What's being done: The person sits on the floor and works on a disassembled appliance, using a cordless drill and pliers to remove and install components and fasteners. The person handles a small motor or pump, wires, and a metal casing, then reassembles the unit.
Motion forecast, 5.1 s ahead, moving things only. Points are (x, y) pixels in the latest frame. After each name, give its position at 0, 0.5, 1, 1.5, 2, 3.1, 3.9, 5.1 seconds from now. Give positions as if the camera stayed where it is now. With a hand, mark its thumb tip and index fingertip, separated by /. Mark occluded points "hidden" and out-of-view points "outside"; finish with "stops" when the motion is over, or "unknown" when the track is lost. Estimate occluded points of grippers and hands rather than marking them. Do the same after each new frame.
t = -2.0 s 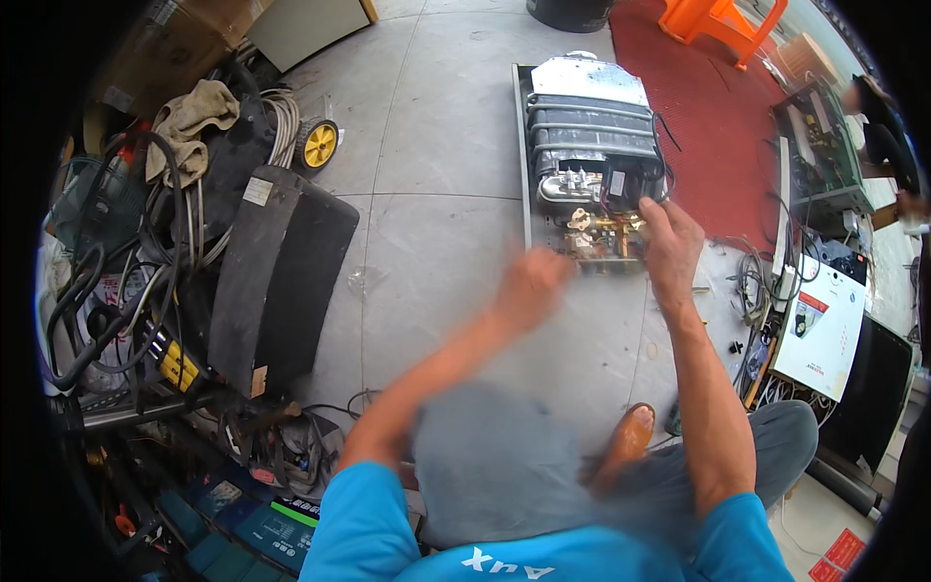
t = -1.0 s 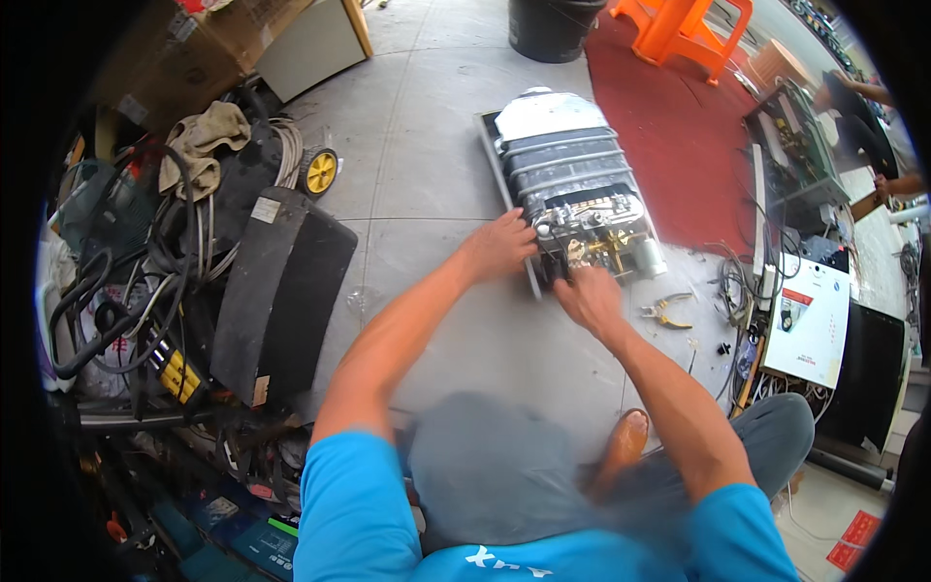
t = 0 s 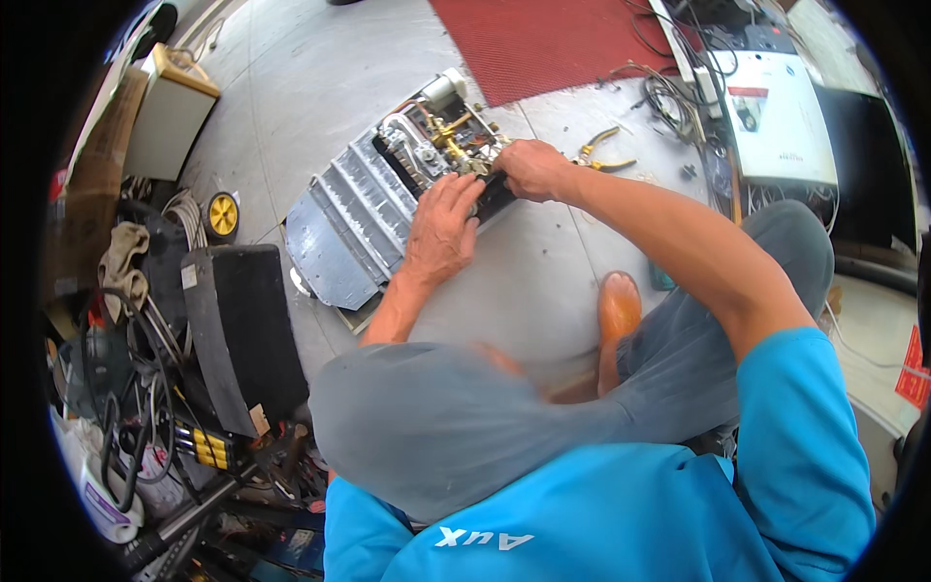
opened gas water heater with gray metal casing: (396, 199) (401, 194) (401, 194) (401, 194) (401, 194) (401, 194) (394, 199) (368, 155)
black igniter module with wires: (493, 195) (487, 199) (486, 199) (484, 197) (487, 197) (502, 180) (502, 176) hidden
left hand: (469, 221)/(481, 185) (461, 203)/(478, 185) (456, 211)/(479, 184) (452, 214)/(475, 183) (481, 231)/(478, 189) (495, 214)/(495, 185) (496, 214)/(493, 185) (431, 116)/(406, 64)
right hand: (513, 181)/(503, 174) (505, 176)/(495, 175) (505, 174)/(493, 173) (505, 170)/(496, 171) (509, 175)/(497, 174) (520, 207)/(514, 203) (522, 206)/(517, 205) (408, 51)/(435, 49)

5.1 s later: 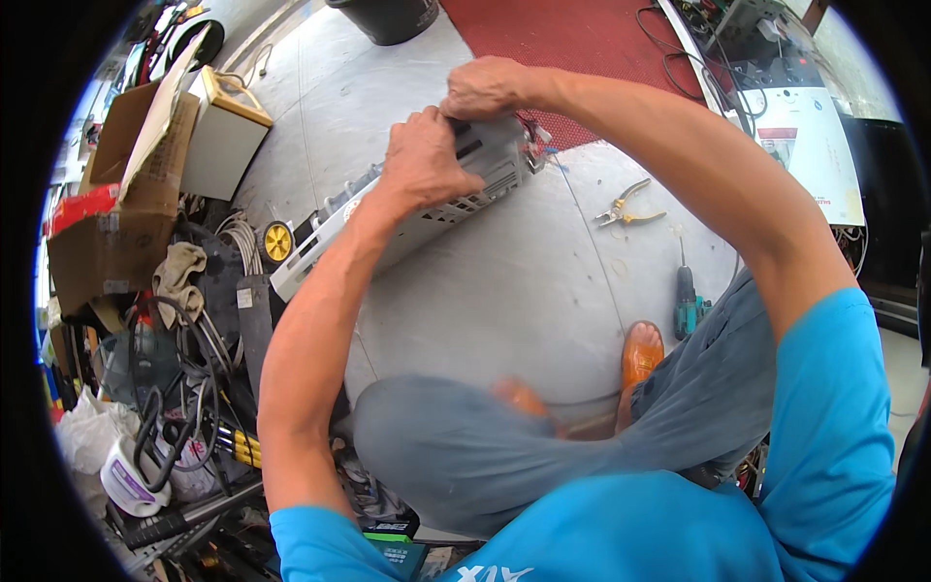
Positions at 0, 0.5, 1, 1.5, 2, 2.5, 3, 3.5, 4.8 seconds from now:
opened gas water heater with gray metal casing: (415, 207) (428, 196) (422, 208) (412, 208) (404, 209) (407, 204) (386, 204) stops
left hand: (470, 176)/(446, 124) (459, 163)/(436, 116) (453, 152)/(420, 128) (454, 149)/(412, 136) (449, 147)/(415, 137) (459, 149)/(434, 140) (410, 94)/(419, 120) (412, 95)/(417, 121) (413, 101)/(415, 128)
right hand: (447, 115)/(472, 110) (533, 34)/(525, 38) (508, 169)/(510, 150) (593, 289)/(586, 278) (576, 310)/(574, 304) (482, 158)/(479, 153) (454, 153)/(453, 150) stops

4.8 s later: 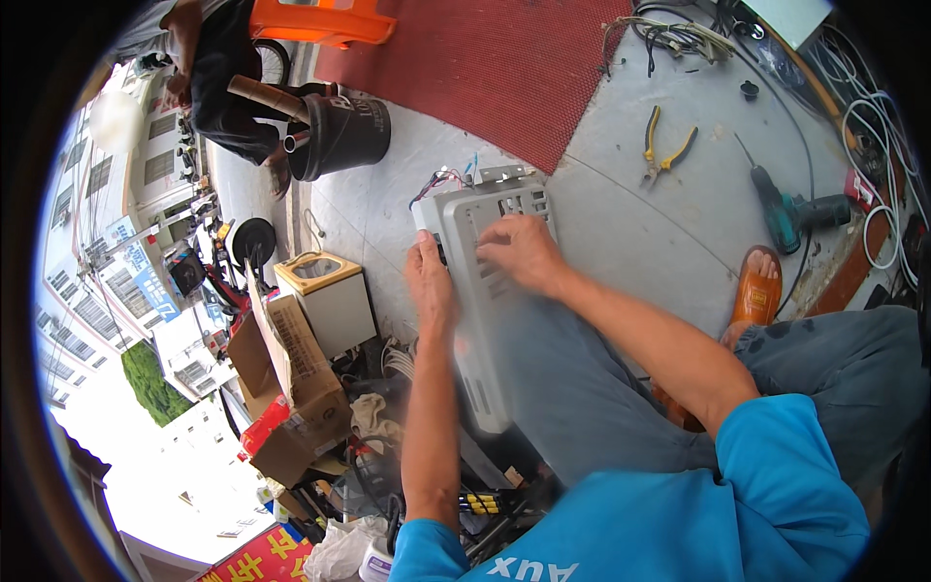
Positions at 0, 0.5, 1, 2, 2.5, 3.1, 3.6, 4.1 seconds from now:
right hand: (483, 251)/(481, 240) (487, 250)/(482, 241) (486, 250)/(484, 243) (487, 246)/(492, 248) stops

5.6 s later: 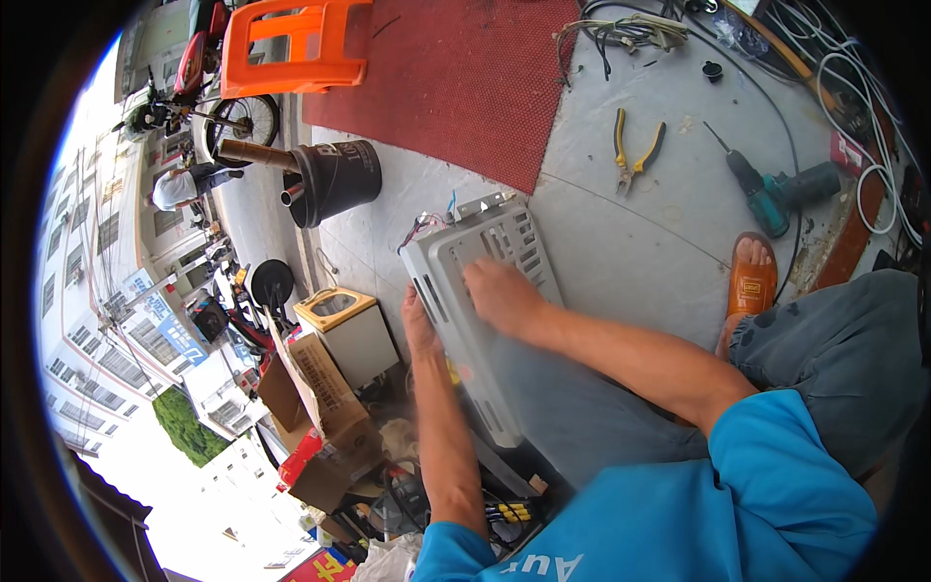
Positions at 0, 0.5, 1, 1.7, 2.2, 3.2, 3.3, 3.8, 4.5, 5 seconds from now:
left hand: (425, 283)/(424, 274) (427, 281)/(424, 274) (432, 275)/(433, 266) stops
right hand: (471, 287)/(474, 282) (469, 282)/(477, 283) (650, 143)/(653, 148) (630, 169)/(632, 161) (472, 243)/(471, 239) (465, 240)/(468, 238) (467, 239)/(471, 238) (470, 240)/(473, 237) (468, 237)/(476, 235) (465, 235)/(477, 236)

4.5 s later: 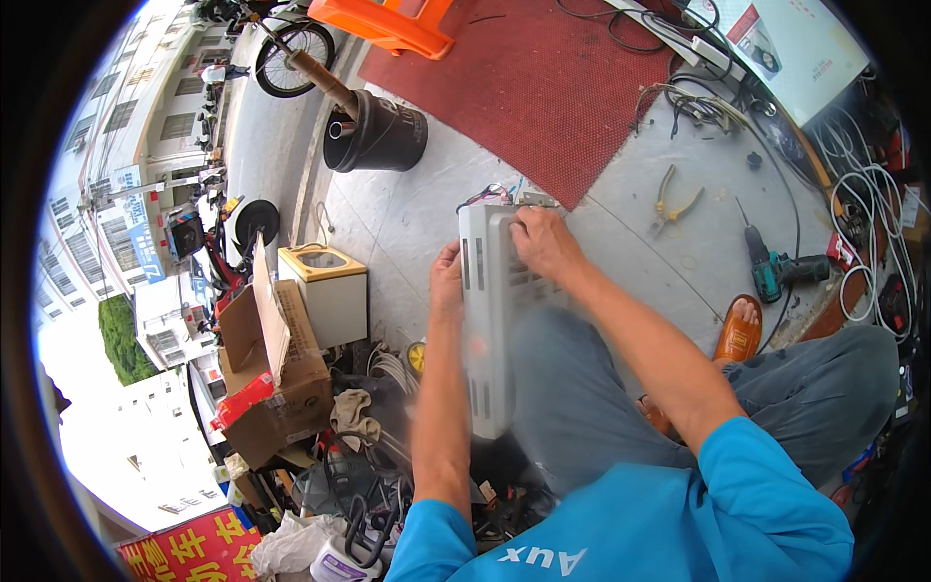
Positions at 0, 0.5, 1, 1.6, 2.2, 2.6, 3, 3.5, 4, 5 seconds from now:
opened gas water heater with gray metal casing: (496, 308) (494, 307) (507, 303) (515, 286) stops
teal cordless drill: (772, 271) (772, 271) (772, 271) (770, 270) (610, 229) (604, 269) (596, 268) (596, 265) (597, 263) (596, 275)
left hand: (467, 246)/(469, 240) (464, 247)/(467, 242) (470, 242)/(474, 236) (478, 233)/(483, 228) stops
right hand: (515, 224)/(520, 226) (511, 221)/(519, 228) (568, 221)/(583, 228) (785, 274)/(778, 246) (636, 225)/(637, 206) (609, 258)/(615, 244) (600, 262)/(600, 246) (597, 263)/(598, 247) (599, 254)/(600, 254) (600, 282)/(593, 245)

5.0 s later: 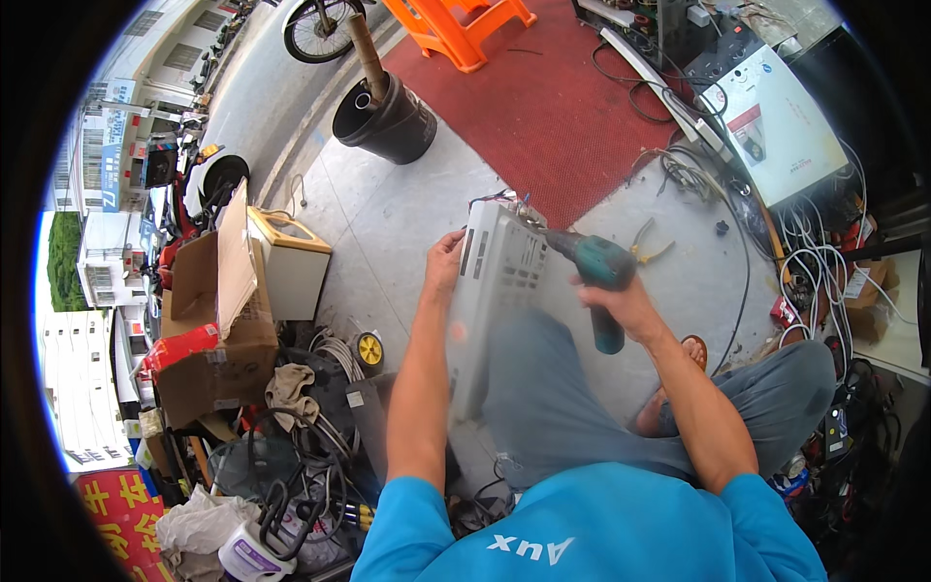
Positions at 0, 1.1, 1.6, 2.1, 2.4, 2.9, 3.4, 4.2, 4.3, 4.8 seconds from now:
opened gas water heater with gray metal casing: (490, 297) (491, 298) (490, 296) (490, 296) (490, 296) (490, 295) (495, 289) (546, 324) (538, 329) (495, 315)
black igniter module with wires: hidden hidden hidden hidden hidden hidden hidden (550, 247) (552, 252) (540, 344)
teal cordless drill: (602, 274) (596, 296) (599, 294) (597, 295) (598, 294) (613, 281) (737, 224) (712, 300) stops
left hand: (467, 235)/(470, 231) (469, 234)/(472, 231) (470, 234)/(473, 233) (470, 234)/(473, 232) (470, 234)/(473, 232) (467, 234)/(471, 231) (482, 292)/(454, 271) (563, 322)/(541, 301) (560, 328)/(540, 309) (497, 362)/(497, 363)
right hand: (585, 293)/(582, 262) (577, 314)/(574, 292) (578, 310)/(573, 296) (577, 309)/(571, 295) (578, 308)/(571, 295) (603, 309)/(589, 273) (761, 234)/(762, 226) (602, 215)/(586, 189) (589, 247)/(568, 219) (587, 368)/(577, 360)

